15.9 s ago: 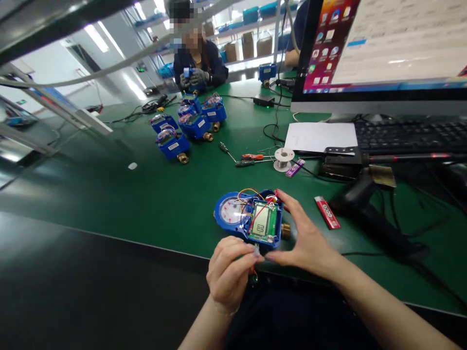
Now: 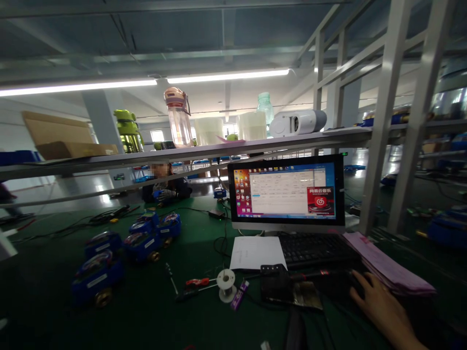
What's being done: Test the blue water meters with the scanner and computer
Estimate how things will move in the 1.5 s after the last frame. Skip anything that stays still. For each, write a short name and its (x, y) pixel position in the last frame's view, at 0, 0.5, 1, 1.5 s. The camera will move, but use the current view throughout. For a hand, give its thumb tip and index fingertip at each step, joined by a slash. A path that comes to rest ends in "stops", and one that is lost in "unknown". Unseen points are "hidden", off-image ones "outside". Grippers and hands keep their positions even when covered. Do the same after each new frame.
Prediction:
black computer mouse: (360, 287) (359, 282) (352, 301) (352, 301)
right hand: (354, 285)/(354, 272) (353, 284)/(354, 271) outside/(330, 321) outside

